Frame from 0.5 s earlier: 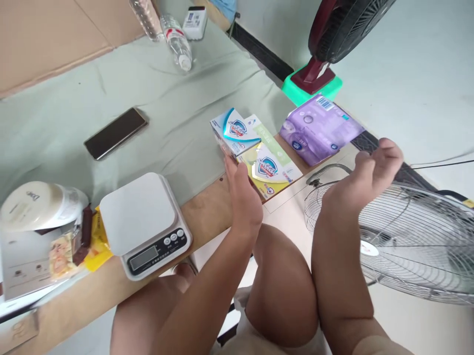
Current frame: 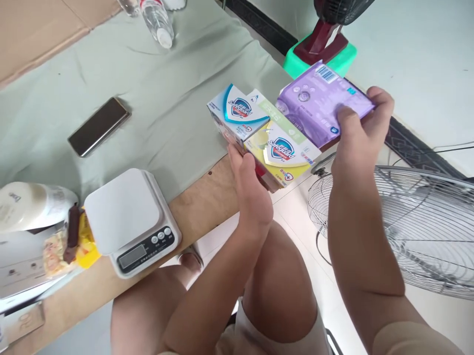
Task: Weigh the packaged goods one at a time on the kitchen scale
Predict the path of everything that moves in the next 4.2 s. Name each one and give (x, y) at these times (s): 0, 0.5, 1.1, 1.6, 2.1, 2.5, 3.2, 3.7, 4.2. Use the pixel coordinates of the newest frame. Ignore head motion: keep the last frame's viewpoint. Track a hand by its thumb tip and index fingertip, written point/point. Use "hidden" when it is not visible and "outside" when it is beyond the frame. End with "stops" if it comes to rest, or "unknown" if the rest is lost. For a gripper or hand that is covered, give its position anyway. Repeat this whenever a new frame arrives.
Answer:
brown cocoa snack packet: (72, 233) (72, 233) (70, 243) (83, 246) (59, 267) (87, 249) (184, 202) (109, 251) (109, 251)
purple soft pack: (323, 103) (321, 113) stops

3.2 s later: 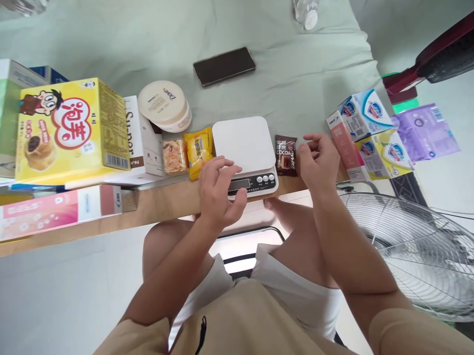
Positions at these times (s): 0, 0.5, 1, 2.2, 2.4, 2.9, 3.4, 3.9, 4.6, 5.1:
brown cocoa snack packet: (286, 155) (273, 159) (273, 159) (273, 159) (273, 159) (273, 159) (273, 159) hidden hidden hidden
small yellow packet: (199, 151) (199, 151) (198, 154) (239, 157) (239, 157) (240, 155) (296, 141) (283, 151) (272, 159) (273, 148)
clear-wrapped pastry: (174, 155) (174, 155) (174, 155) (174, 155) (174, 155) (174, 155) (174, 155) (174, 155) (178, 160) (185, 158)
left hand: (241, 188)/(242, 172) (203, 179)/(203, 157) (203, 173)/(204, 162) (229, 180)/(228, 156) (219, 175)/(217, 157) (231, 177)/(227, 151) (222, 175)/(222, 153) (220, 172)/(219, 151) (197, 183)/(191, 163) (190, 176)/(187, 163)
right hand: (298, 146)/(299, 140) (264, 157)/(262, 148) (262, 160)/(258, 154) (275, 154)/(271, 143) (270, 154)/(268, 144) (245, 164)/(257, 145) (312, 140)/(309, 134) (285, 157)/(286, 144) (277, 163)/(276, 150) (264, 169)/(261, 160)

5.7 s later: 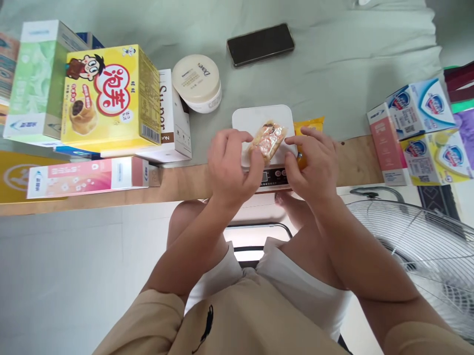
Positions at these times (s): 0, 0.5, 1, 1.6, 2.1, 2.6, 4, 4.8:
clear-wrapped pastry: (267, 141) (263, 137) (262, 138) (275, 132) (314, 124) (309, 124) (292, 135) (303, 131)
left hand: (257, 149)/(255, 142) (243, 155)/(246, 153) (238, 161)/(236, 144) (240, 149)/(234, 141) (236, 144)/(235, 148) (235, 143)/(237, 150) (225, 144)/(224, 149) (226, 145)/(223, 149)
right hand: (289, 154)/(283, 144) (290, 156)/(285, 142) (266, 162)/(265, 140) (288, 147)/(285, 154) (330, 137)/(325, 143) (324, 139)/(318, 144) (314, 153)/(308, 138) (303, 146)/(311, 139)

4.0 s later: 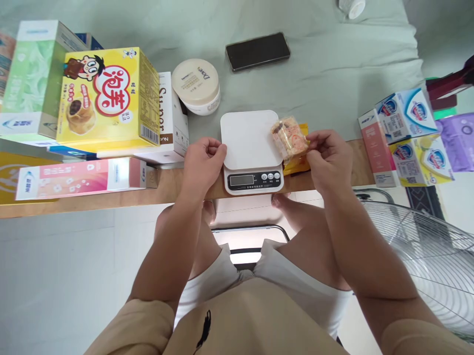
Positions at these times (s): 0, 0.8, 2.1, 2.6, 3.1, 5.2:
clear-wrapped pastry: (289, 138) (300, 134) stops
yellow cream puff box: (100, 97) (100, 97) (122, 105) (111, 30) (252, 130) (401, 124)
right hand: (309, 155)/(304, 141) (299, 148)/(307, 142) (148, 147)/(137, 131) (160, 158)/(158, 144) (249, 179)/(254, 159) unknown

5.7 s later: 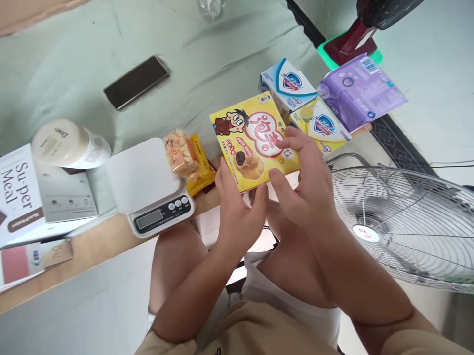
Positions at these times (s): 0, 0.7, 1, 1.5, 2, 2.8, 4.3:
yellow cream puff box: (254, 140) (259, 142) (260, 142) (275, 147) stops
white Super Meal box: (19, 195) (19, 195) (19, 195) (19, 195) (19, 195) (6, 212) (91, 165)
left hand: (267, 180)/(233, 150) (259, 201)/(258, 186) (256, 196)/(254, 184) (102, 240)/(95, 237) unknown
right hand: (270, 171)/(272, 145) (255, 181)/(263, 180) (253, 182)/(257, 181) (129, 243)/(135, 256) (57, 250)/(27, 234) (54, 249)/(23, 221) (145, 234)/(104, 212)

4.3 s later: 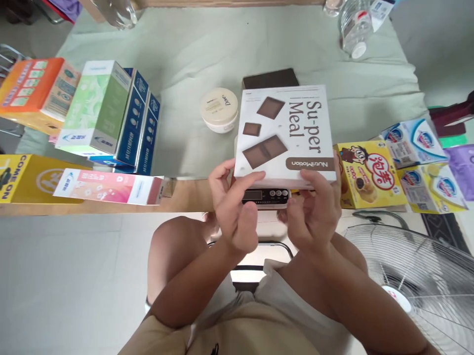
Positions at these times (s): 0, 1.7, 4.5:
white Super Meal box: (284, 134) (260, 139) (386, 170)
right hand: (288, 201)/(295, 173) (275, 192)/(285, 165) (289, 220)/(294, 213)

